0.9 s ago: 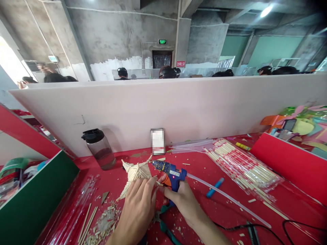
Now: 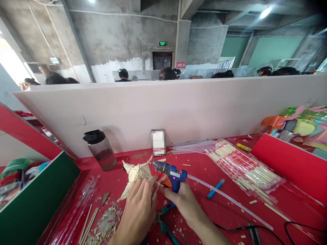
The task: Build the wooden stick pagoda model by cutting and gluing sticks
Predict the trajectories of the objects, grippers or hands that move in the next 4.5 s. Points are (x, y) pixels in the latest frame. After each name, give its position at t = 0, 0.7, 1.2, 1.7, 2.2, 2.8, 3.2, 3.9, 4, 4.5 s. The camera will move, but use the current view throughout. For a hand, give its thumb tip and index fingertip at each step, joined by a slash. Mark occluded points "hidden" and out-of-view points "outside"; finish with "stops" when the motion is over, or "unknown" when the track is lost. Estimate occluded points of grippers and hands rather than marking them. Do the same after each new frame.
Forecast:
blue hot glue gun: (173, 174) (173, 175) (176, 173) (190, 166) (187, 196) (186, 193) (187, 194) (188, 194) (188, 193) (188, 197)
left hand: (164, 186)/(168, 178) (165, 188)/(170, 181) (156, 184)/(165, 180) (153, 181)/(160, 180) (156, 185)/(167, 177) stops
right hand: (170, 183)/(170, 182) (169, 184)/(171, 180) (171, 177)/(173, 176) (195, 166)/(190, 171) (194, 195)/(197, 202) (193, 192)/(197, 201) (193, 193)/(199, 203) (194, 192)/(197, 198) (194, 191)/(198, 199) (194, 196)/(195, 201)

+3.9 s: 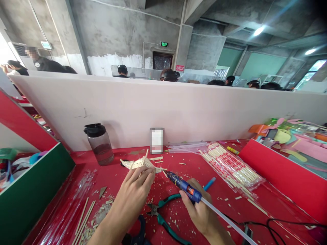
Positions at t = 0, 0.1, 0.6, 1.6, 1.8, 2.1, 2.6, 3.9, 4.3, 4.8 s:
blue hot glue gun: (186, 188) (186, 187) (186, 191) (186, 187) (186, 187) (185, 191) (185, 187) (198, 177) (192, 161) (182, 158)
left hand: (157, 179)/(168, 171) (157, 179)/(168, 172) (156, 178)/(167, 171) (157, 178)/(167, 171) (157, 178)/(167, 172) (156, 178)/(167, 171) (156, 178)/(167, 171) (154, 178)/(166, 172) (153, 177)/(164, 173) (151, 178)/(163, 176)
right hand: (192, 186)/(194, 192) (192, 185)/(195, 192) (192, 189)/(193, 194) (193, 187)/(194, 192) (192, 186)/(194, 192) (191, 190)/(192, 193) (191, 187)/(192, 190) (212, 176)/(199, 187) (200, 173)/(200, 170) (194, 164)/(194, 161)

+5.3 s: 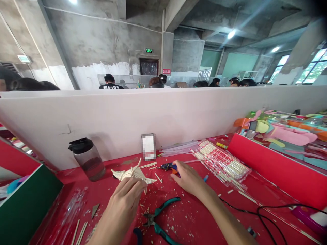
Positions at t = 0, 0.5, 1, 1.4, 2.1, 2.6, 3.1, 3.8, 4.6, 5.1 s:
left hand: (149, 187)/(157, 187) (152, 186)/(159, 185) (156, 186)/(163, 181) (156, 186)/(161, 184) (158, 188)/(163, 186) (158, 186)/(160, 186) (157, 187)/(160, 187) (157, 189)/(161, 186) (157, 184)/(159, 185) (156, 186)/(160, 183)
right hand: (183, 172)/(182, 164) (164, 185)/(158, 184) (166, 187)/(160, 184) stops

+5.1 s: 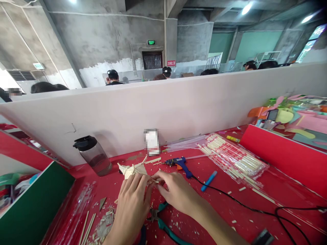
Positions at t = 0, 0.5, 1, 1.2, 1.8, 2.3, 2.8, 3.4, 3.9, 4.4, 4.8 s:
wooden stick pagoda model: (134, 172) (134, 172) (135, 172) (135, 173) (135, 173) (136, 173) (136, 174) (136, 180) (135, 183) stops
left hand: (158, 182)/(162, 179) (159, 182)/(164, 181) (160, 184)/(165, 183) (160, 184)/(164, 184) (154, 185)/(165, 180) (156, 191)/(165, 188) (152, 188)/(163, 182) (136, 170)/(138, 161) (139, 172)/(143, 165) stops

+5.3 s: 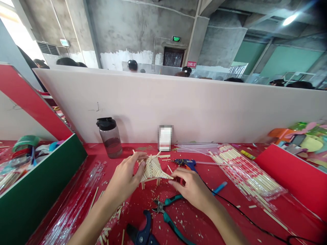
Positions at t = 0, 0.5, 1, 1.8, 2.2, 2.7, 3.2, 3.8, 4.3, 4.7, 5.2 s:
wooden stick pagoda model: (152, 169) (150, 168) (150, 168) (150, 168) (147, 167) (146, 168) (146, 171) (145, 172) (145, 169) stops
left hand: (156, 159)/(158, 156) (145, 151)/(142, 154) (143, 152)/(144, 152) (161, 174)/(164, 171) (158, 181)/(166, 167) (158, 181)/(167, 170) (176, 192)/(180, 188) (177, 194)/(182, 188) (139, 173)/(137, 180) (106, 190)/(115, 190) (147, 176)/(145, 172)
right hand: (179, 177)/(179, 181) (191, 170)/(185, 170) (200, 162)/(201, 170) (188, 173)/(183, 172) (183, 174)/(180, 177) (189, 168)/(188, 173) (191, 182)/(192, 186) (182, 184)/(181, 182) (187, 185)/(191, 192) (194, 170)/(188, 170) (176, 178)/(174, 176)

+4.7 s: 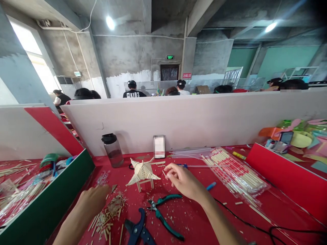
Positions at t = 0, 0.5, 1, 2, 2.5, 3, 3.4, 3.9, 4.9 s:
wooden stick pagoda model: (143, 173) (144, 173) (145, 174) (146, 176) (145, 176) (148, 175) (149, 176) (148, 175) (147, 178)
left hand: (112, 191)/(119, 192) (143, 178)/(143, 176) (144, 179)/(143, 178) (142, 175)/(144, 170) (142, 173)/(144, 172) (142, 173)/(143, 169) (144, 174)/(144, 170) (143, 173)/(144, 170) (141, 171)/(138, 177)
right hand: (178, 170)/(175, 171) (166, 179)/(165, 177) (167, 180)/(165, 177) (159, 193)/(153, 187) (159, 186)/(157, 175) (162, 180)/(164, 166) (164, 177)/(165, 166) (169, 170)/(169, 168) (173, 166)/(173, 168)

